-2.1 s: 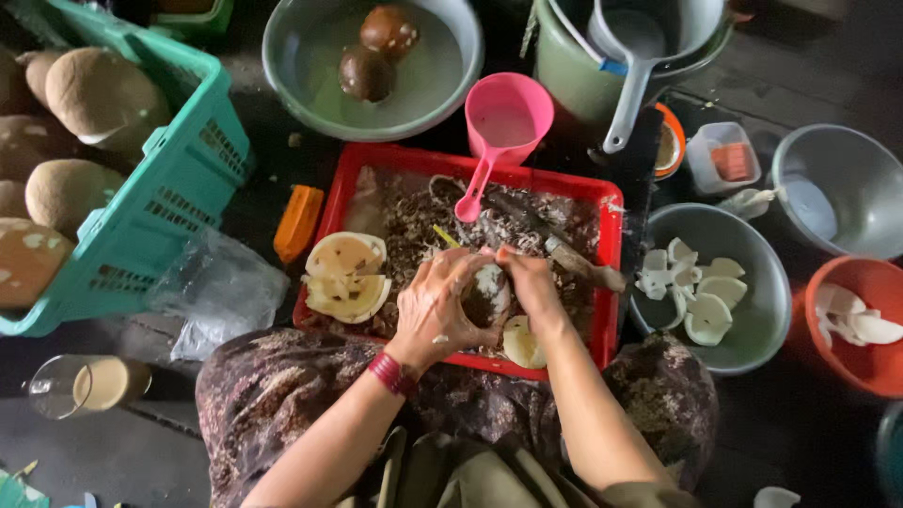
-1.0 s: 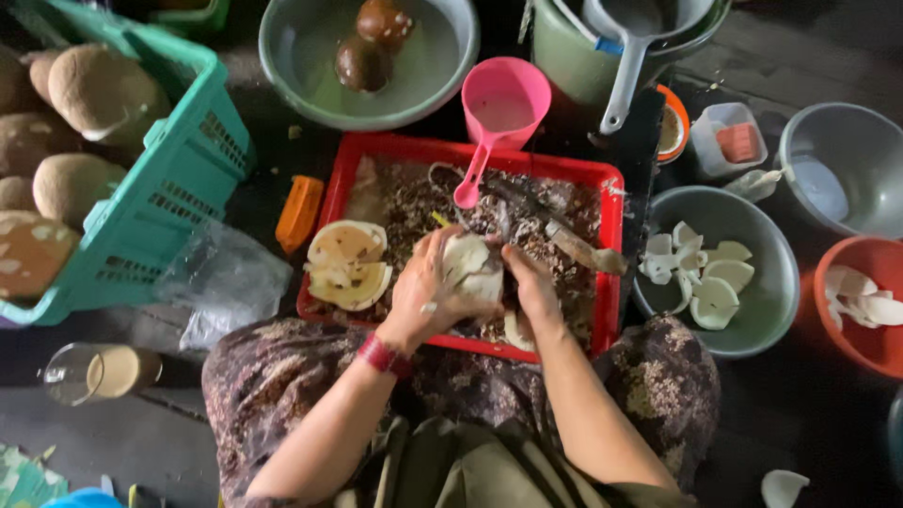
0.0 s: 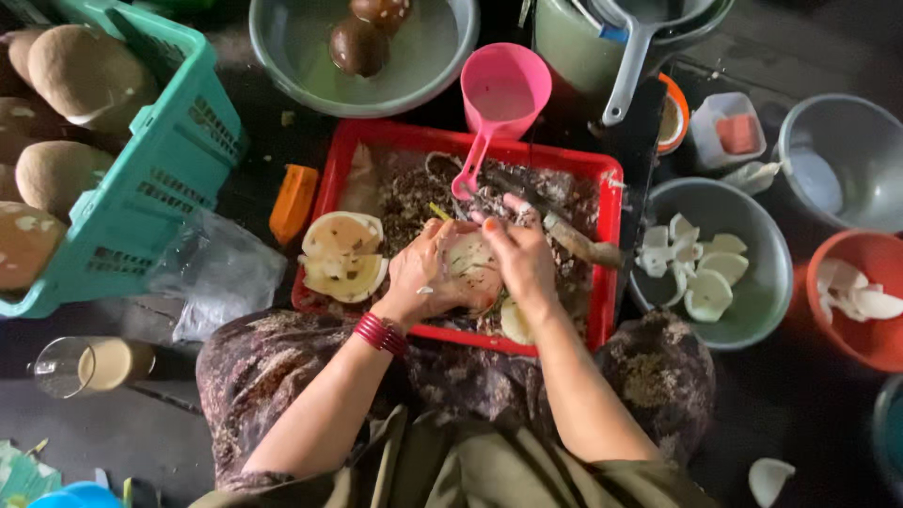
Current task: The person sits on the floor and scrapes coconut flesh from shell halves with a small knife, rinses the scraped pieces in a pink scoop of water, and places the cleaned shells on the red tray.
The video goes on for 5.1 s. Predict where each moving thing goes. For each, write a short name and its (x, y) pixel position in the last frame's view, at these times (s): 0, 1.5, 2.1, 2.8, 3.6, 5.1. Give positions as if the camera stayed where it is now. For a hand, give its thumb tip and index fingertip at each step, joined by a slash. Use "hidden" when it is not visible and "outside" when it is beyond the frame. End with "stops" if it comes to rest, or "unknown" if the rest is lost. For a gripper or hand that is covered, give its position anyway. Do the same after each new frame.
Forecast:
small metal scraping knife: (477, 219) (447, 255) (471, 222) (514, 218) (492, 239) (448, 243)
left hand: (484, 294)/(469, 229) (490, 296)/(478, 232) (490, 298)/(468, 227) (484, 315)/(454, 227) (475, 310)/(445, 229) (492, 299)/(460, 234)
right hand: (484, 229)/(474, 231) (472, 264)/(467, 239) (471, 238)/(462, 236) (516, 244)/(496, 236) (501, 251)/(481, 258) (480, 261)/(476, 247)

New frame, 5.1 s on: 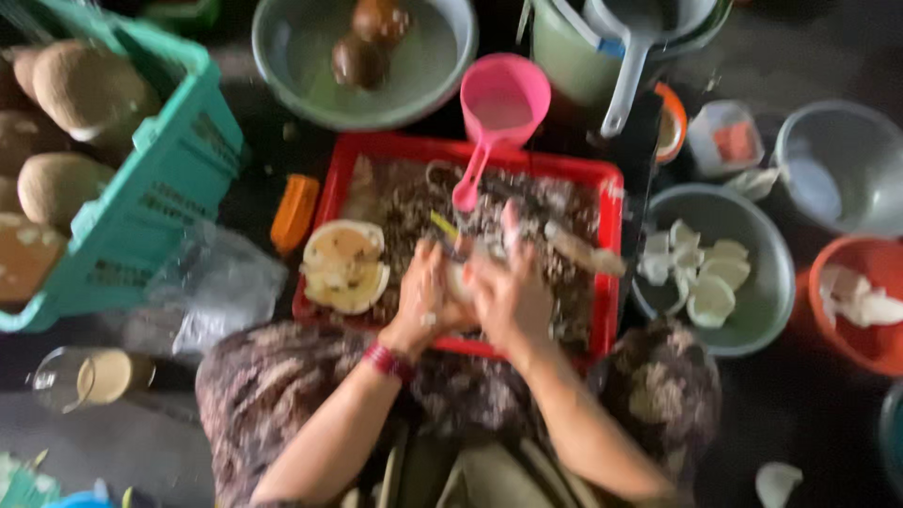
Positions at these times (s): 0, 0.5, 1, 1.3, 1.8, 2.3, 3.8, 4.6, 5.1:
peeled white coconut: (461, 284) (468, 282) (468, 283) (469, 280) (475, 281) (471, 267) (477, 271) (458, 279) (464, 273)
small metal scraping knife: (450, 250) (473, 243) (443, 263) (508, 251) (504, 245) (456, 264) (493, 220) (496, 235) (498, 226)
left hand: (495, 305)/(462, 241) (488, 317)/(462, 241) (498, 320)/(465, 243) (498, 308)/(435, 243) (490, 294)/(445, 234) (488, 309)/(475, 231) (480, 313)/(481, 234) (474, 330)/(435, 247) (478, 313)/(465, 241)
right hand: (482, 268)/(478, 254) (485, 259)/(488, 244) (473, 273)/(468, 246) (538, 247)/(529, 230) (530, 262)/(489, 253) (484, 274)/(481, 250) (499, 240)/(485, 234) (507, 248)/(494, 252) (508, 244)/(495, 235)

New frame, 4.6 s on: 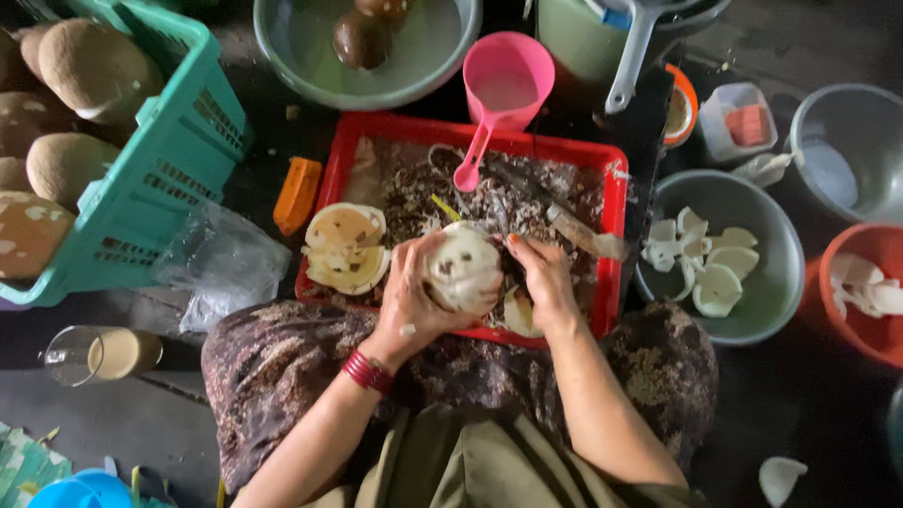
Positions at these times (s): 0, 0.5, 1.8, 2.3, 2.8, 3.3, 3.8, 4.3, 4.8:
peeled white coconut: (463, 268) (469, 262) (474, 259) (464, 259) (486, 268) (481, 265) (474, 266) (485, 265) (470, 270)
small metal scraping knife: (502, 226) (504, 217) (495, 211) (436, 257) (481, 207) (510, 209) (490, 219) (539, 207) (473, 247)
left hand: (479, 319)/(441, 236) (483, 303)/(470, 231) (486, 299)/(477, 227) (499, 286)/(488, 227) (498, 309)/(482, 229) (500, 311)/(473, 227) (486, 298)/(465, 223) (502, 308)/(474, 227) (508, 293)/(480, 211)
right hand: (512, 239)/(500, 243) (514, 234)/(501, 226) (503, 231)/(491, 220) (470, 266)/(469, 246) (487, 239)/(481, 236) (514, 231)/(498, 220) (494, 231)/(484, 223) (537, 244)/(521, 229) (492, 255)/(492, 231)

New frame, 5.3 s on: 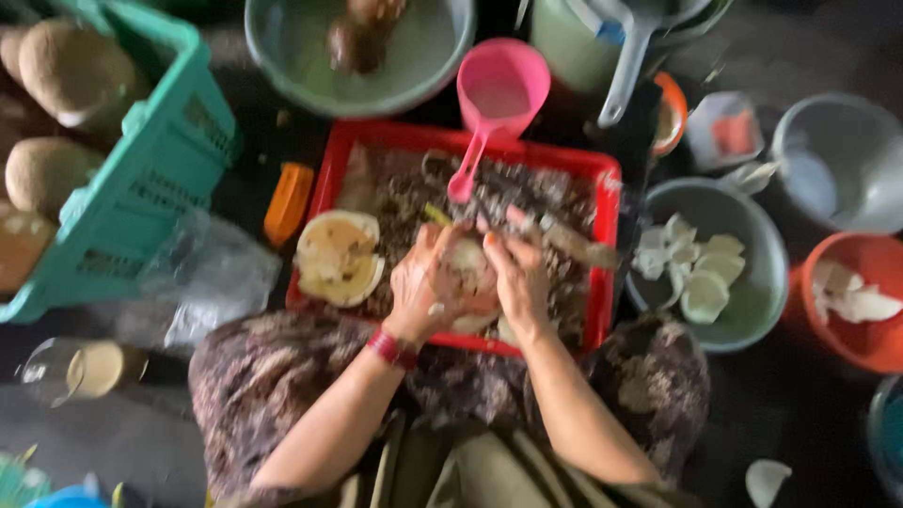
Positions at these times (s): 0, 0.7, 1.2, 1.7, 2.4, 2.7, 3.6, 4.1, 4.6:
peeled white coconut: (467, 275) (468, 282) (469, 280) (472, 277) (477, 285) (464, 277) (443, 264) (484, 240) (541, 209)
small metal scraping knife: (483, 214) (494, 224) (480, 238) (470, 222) (496, 226) (486, 235) (493, 218) (548, 199) (608, 191)
small pale yellow coconut sprout ball: hidden hidden hidden hidden hidden hidden (434, 265) (468, 238) (486, 252)
left hand: (494, 304)/(468, 232) (494, 317)/(451, 229) (481, 307)/(461, 244) (484, 307)/(462, 234) (484, 314)/(481, 252) (483, 322)/(458, 238) (440, 297)/(396, 249) (471, 270)/(415, 224) (385, 245)/(354, 220)
right hand: (483, 253)/(477, 251) (496, 251)/(490, 254) (485, 251)/(473, 246) (479, 249)/(479, 240) (501, 238)/(485, 237) (494, 254)/(482, 244) (492, 254)/(476, 232) (522, 239)/(525, 227) (573, 219)/(582, 210)

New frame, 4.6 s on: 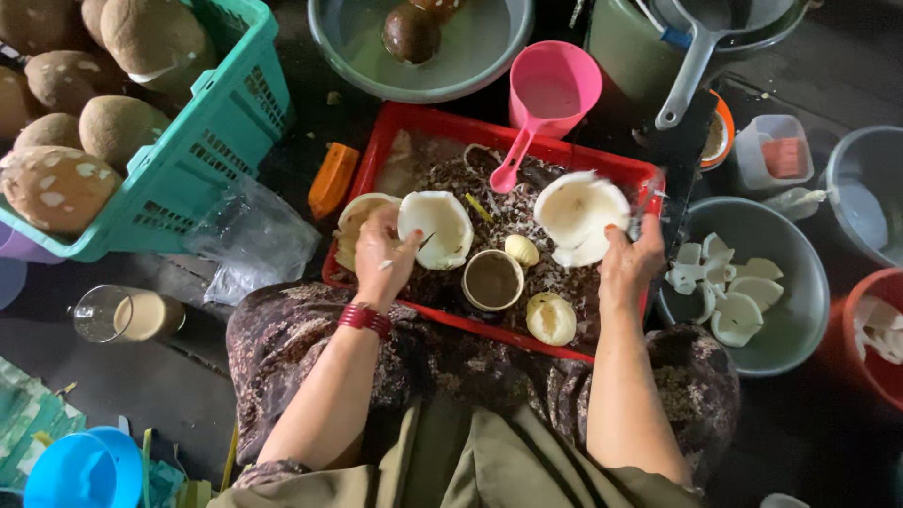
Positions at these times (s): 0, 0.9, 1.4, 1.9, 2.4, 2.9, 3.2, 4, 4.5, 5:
peeled white coconut: (581, 216) (555, 197) stops
small metal scraping knife: (650, 205) (548, 217) (624, 218) (635, 217) (605, 224) (576, 231) (613, 257) (554, 233) (575, 250) (621, 251)
round brown coconut: (121, 130) (121, 130) (121, 130) (121, 130) (121, 130) (121, 130) (121, 130) (121, 130) (121, 130) (146, 139)
pointed white coconut piece: (435, 230) (481, 243) (464, 230) (492, 232) (536, 236) (445, 231) (440, 227) (486, 217) (473, 215) (473, 215)
curved white coconut piece: hidden (535, 275) (601, 272) (603, 269) (525, 288) (530, 263) stops
left hand: (417, 236)/(389, 209) (478, 254)/(479, 220) (450, 255)/(450, 208) (565, 416)/(672, 359) (477, 280)/(480, 228) (401, 222)/(449, 224) (398, 219)/(449, 212) (474, 227)/(471, 196) (144, 143)/(52, 91) (185, 113)/(159, 104)
right hand: (610, 230)/(620, 221) (532, 271)/(527, 243) (600, 274)/(604, 237) (605, 269)/(615, 238) (519, 260)/(529, 226) (566, 242)/(571, 229) (611, 242)/(615, 230) (539, 253)/(534, 231) (561, 261)/(553, 245) (604, 266)/(603, 250)

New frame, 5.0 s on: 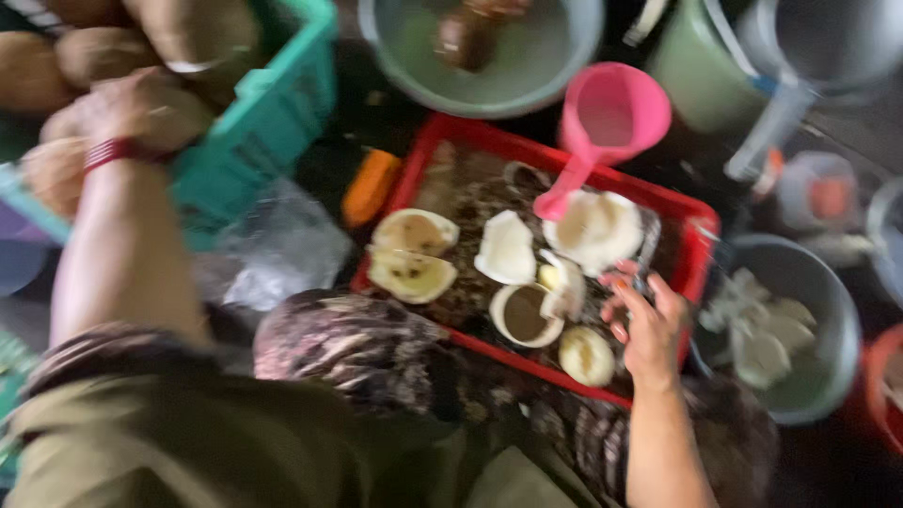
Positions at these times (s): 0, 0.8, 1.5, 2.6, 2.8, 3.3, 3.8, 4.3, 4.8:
small metal scraping knife: (639, 268) (552, 254) (669, 261) (589, 246) (558, 261) (548, 248) (542, 232) (552, 232) (527, 244)
round brown coconut: (162, 120) (511, 301) (529, 272) (533, 283) (524, 278) (519, 285) (531, 295) (531, 297) (520, 297)
curved white coconut piece: (564, 286) (552, 268) (637, 243) hidden hidden hidden hidden hidden hidden
left hand: (199, 88)/(172, 76) (525, 273)/(493, 232) (513, 325)/(503, 229) (543, 313)/(524, 231) (535, 303)/(529, 237) (522, 324)/(525, 250) (515, 338)/(534, 264) (537, 328)/(530, 266) (536, 326)/(518, 252)
right hand: (620, 283)/(620, 265) (541, 276)/(563, 237) (637, 263)/(650, 244) (593, 264)/(578, 240) (551, 271)/(544, 254) (549, 263)/(538, 246) (558, 246)/(541, 237) (552, 261)/(540, 249) (539, 263)/(534, 250)

